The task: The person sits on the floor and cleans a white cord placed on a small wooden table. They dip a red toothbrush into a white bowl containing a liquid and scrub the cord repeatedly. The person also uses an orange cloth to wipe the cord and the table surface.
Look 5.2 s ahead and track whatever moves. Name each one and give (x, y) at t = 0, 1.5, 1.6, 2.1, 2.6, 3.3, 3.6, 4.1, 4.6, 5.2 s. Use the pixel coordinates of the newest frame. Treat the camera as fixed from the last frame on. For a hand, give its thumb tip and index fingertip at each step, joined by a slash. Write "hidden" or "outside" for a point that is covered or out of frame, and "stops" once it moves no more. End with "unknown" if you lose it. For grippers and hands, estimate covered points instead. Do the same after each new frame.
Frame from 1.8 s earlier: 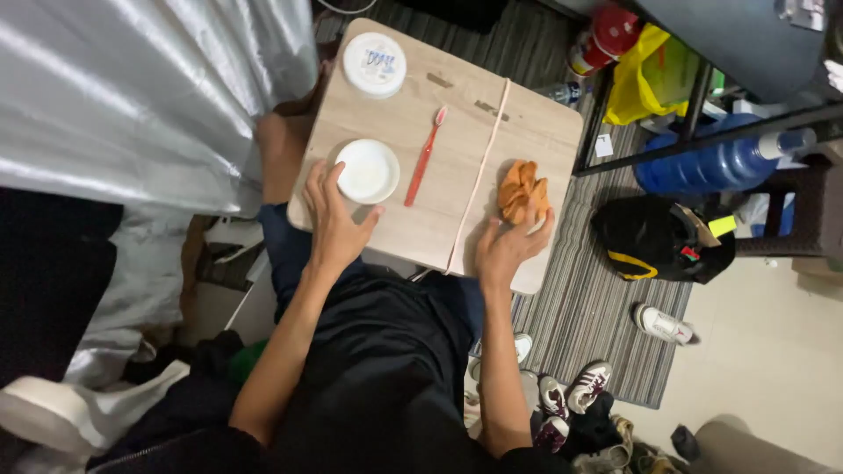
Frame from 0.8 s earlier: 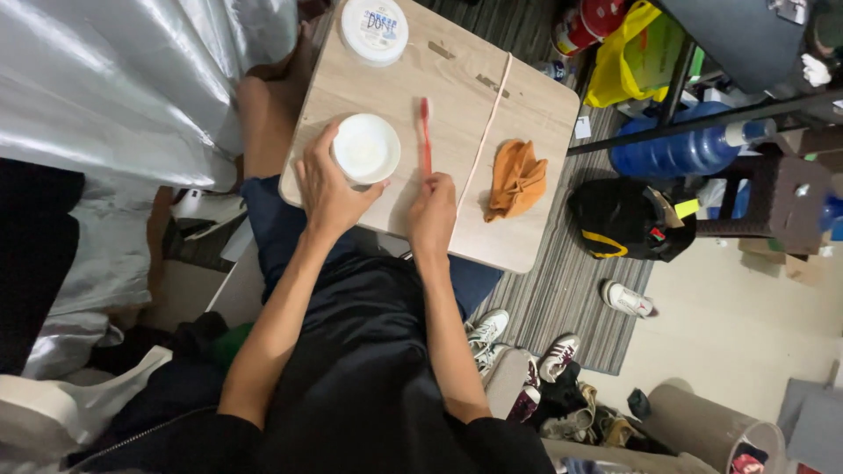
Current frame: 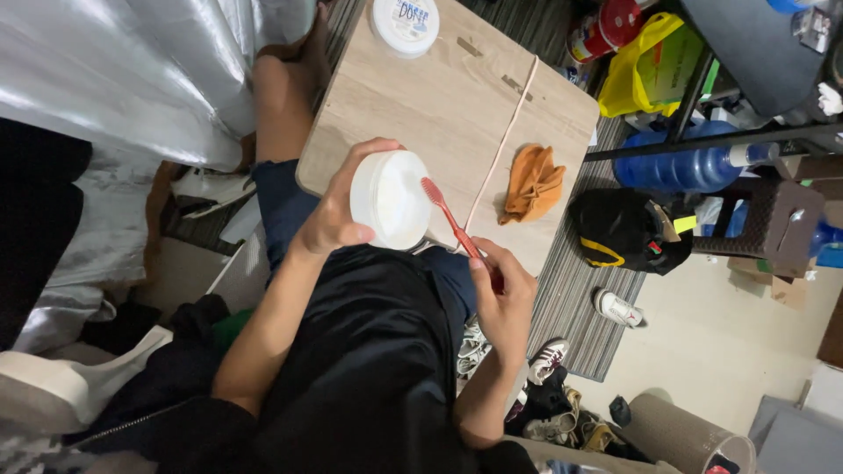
round white bowl: (393, 199) (409, 202) (409, 202) (411, 202) (408, 202) (407, 203) (404, 203) (404, 203) (385, 166) (391, 153)
red toothbrush: (461, 234) (441, 258) (445, 257) (448, 257) (444, 267) (443, 267) (443, 261) (457, 245) (506, 236) (505, 191)
left hand: (370, 239)/(386, 140) (395, 214)/(429, 153) (396, 213)/(428, 152) (396, 210)/(429, 151) (388, 215)/(424, 144) (386, 217)/(422, 145) (383, 217)/(419, 147) (378, 208)/(417, 146) (382, 182)/(360, 128) (411, 188)/(364, 130)
right hand: (473, 260)/(473, 241) (456, 280)/(451, 263) (458, 278)/(455, 262) (465, 277)/(457, 262) (467, 280)/(448, 268) (459, 280)/(442, 266) (467, 280)/(450, 264) (484, 271)/(466, 258) (530, 265)/(511, 248) (501, 210)/(492, 204)

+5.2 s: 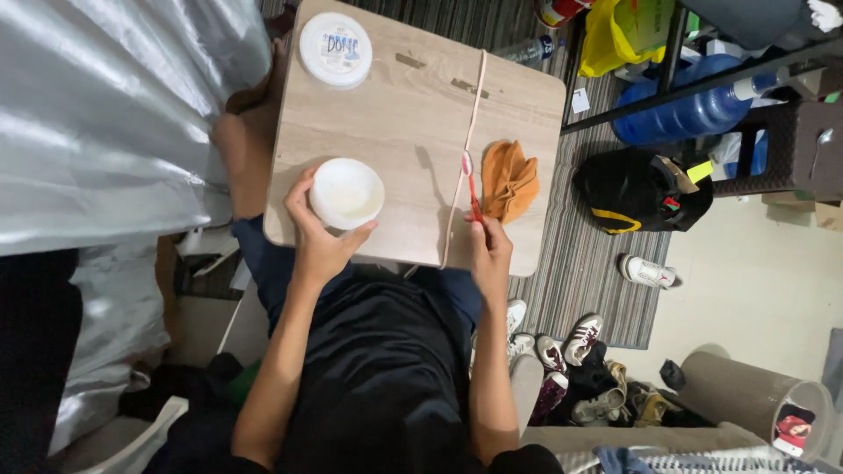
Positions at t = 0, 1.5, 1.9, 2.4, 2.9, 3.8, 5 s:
red toothbrush: (474, 201) (496, 189) (496, 188) (487, 187) (499, 191) (491, 220) (493, 226)
left hand: (376, 221)/(313, 179) (464, 237)/(461, 190) (476, 257)/(465, 182) (476, 235)/(465, 180) (473, 224)/(463, 161) (470, 208)/(463, 164) (470, 226)/(454, 165)
right hand: (476, 220)/(466, 216) (498, 208)/(489, 205) (498, 208)/(487, 205) (486, 207)/(478, 205) (510, 207)/(492, 204) (499, 232)/(495, 227) (503, 232)/(495, 240)

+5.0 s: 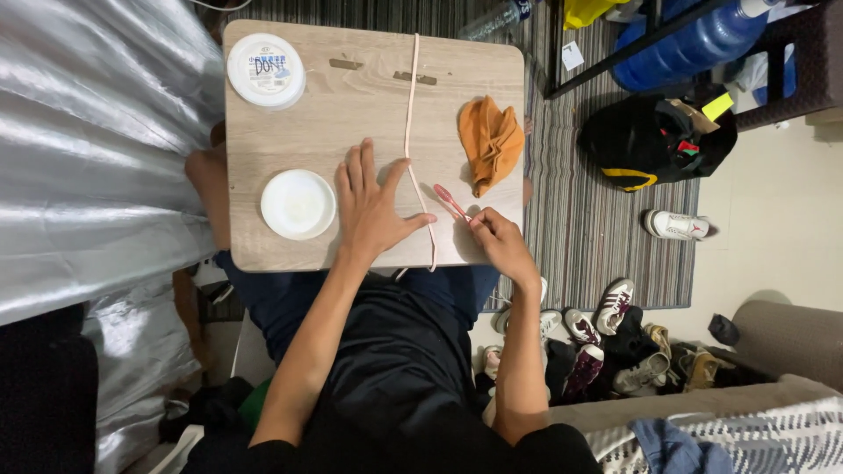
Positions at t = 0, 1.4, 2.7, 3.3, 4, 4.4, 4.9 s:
red toothbrush: (464, 216) (454, 214) (461, 209) (461, 210) (450, 217) (446, 228) (444, 209)
left hand: (433, 221)/(405, 162) (433, 211)/(412, 154) (411, 180)/(404, 162) (429, 213)/(416, 162) (431, 222)/(419, 155) stops
right hand: (475, 220)/(469, 229) (462, 216)/(462, 233) (468, 212)/(464, 230) (467, 210)/(464, 229) (454, 216)/(455, 228) (450, 231)/(453, 246) (448, 212)/(451, 223)

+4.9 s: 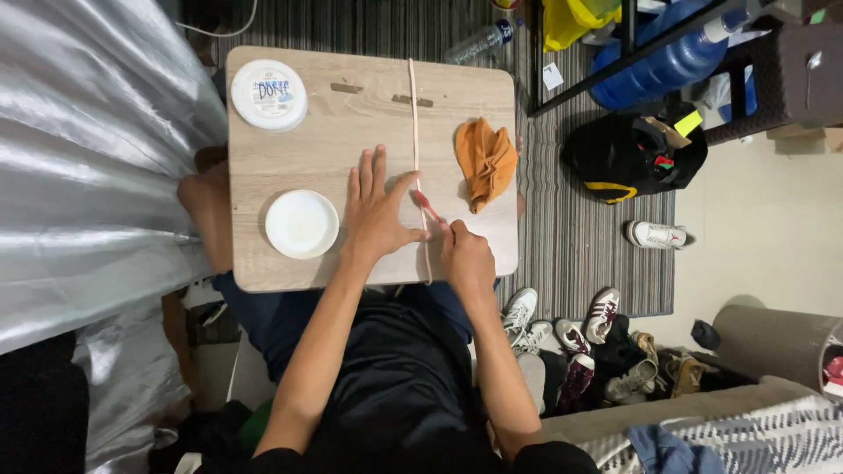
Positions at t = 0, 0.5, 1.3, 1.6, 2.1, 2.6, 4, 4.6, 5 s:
red toothbrush: (443, 225) (466, 229) (446, 236) (445, 234) (441, 241) (443, 236) (436, 233) (437, 225) (437, 237)
right hand: (447, 229)/(449, 239) (474, 231)/(466, 250) (451, 238)/(452, 251) (450, 239)/(450, 251) (446, 245)/(446, 259) (447, 235)/(445, 248) (441, 236)/(443, 248) (440, 229)/(442, 240) (441, 239)/(443, 252)

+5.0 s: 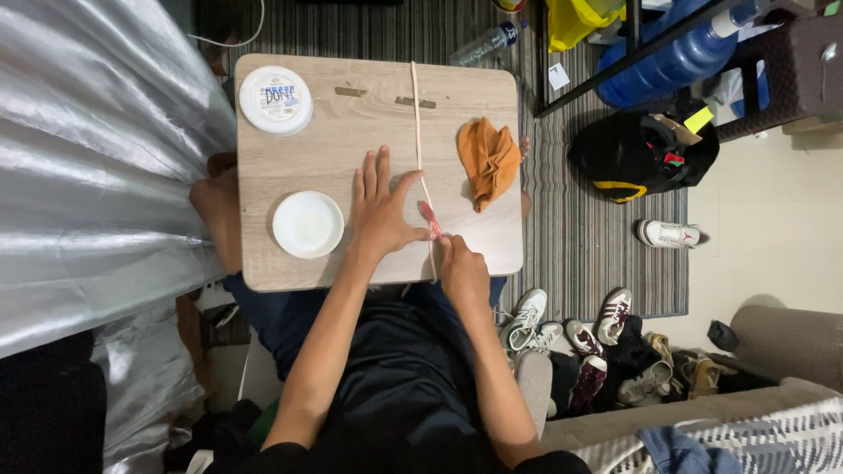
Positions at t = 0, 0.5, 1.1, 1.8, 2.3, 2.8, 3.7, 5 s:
red toothbrush: (441, 237) (446, 239) (453, 231) (453, 232) (438, 214) (441, 223) (443, 218) (443, 228)
right hand: (445, 239)/(447, 251) (448, 241)/(451, 253) (455, 233)/(456, 245) (456, 233)/(458, 247) (440, 217)/(443, 228) (443, 225)/(446, 235) (443, 220)/(447, 231) (445, 230)/(448, 244)

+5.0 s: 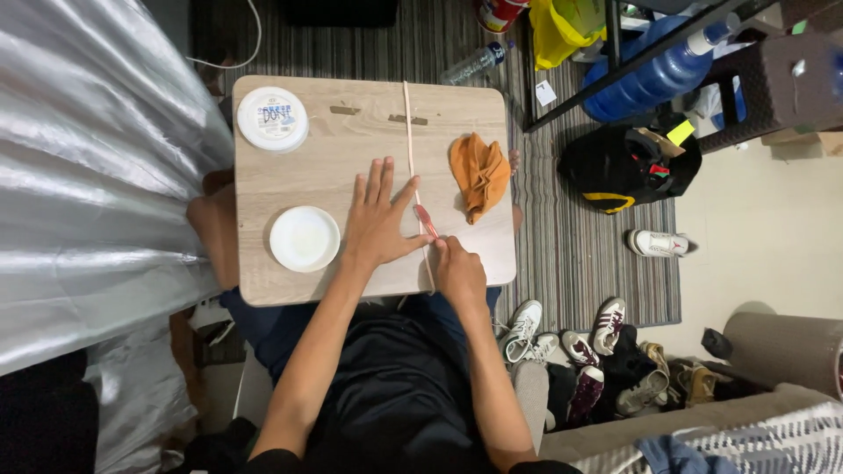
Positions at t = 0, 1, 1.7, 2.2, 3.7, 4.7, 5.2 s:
red toothbrush: (437, 240) (452, 217) (448, 208) (450, 218) (448, 210) (447, 224) (448, 233)
right hand: (439, 241)/(443, 256) (453, 219)/(456, 229) (450, 206)/(452, 219) (453, 217)/(455, 227) (449, 214)/(465, 222) (450, 227)/(465, 233) (449, 236)/(464, 244)

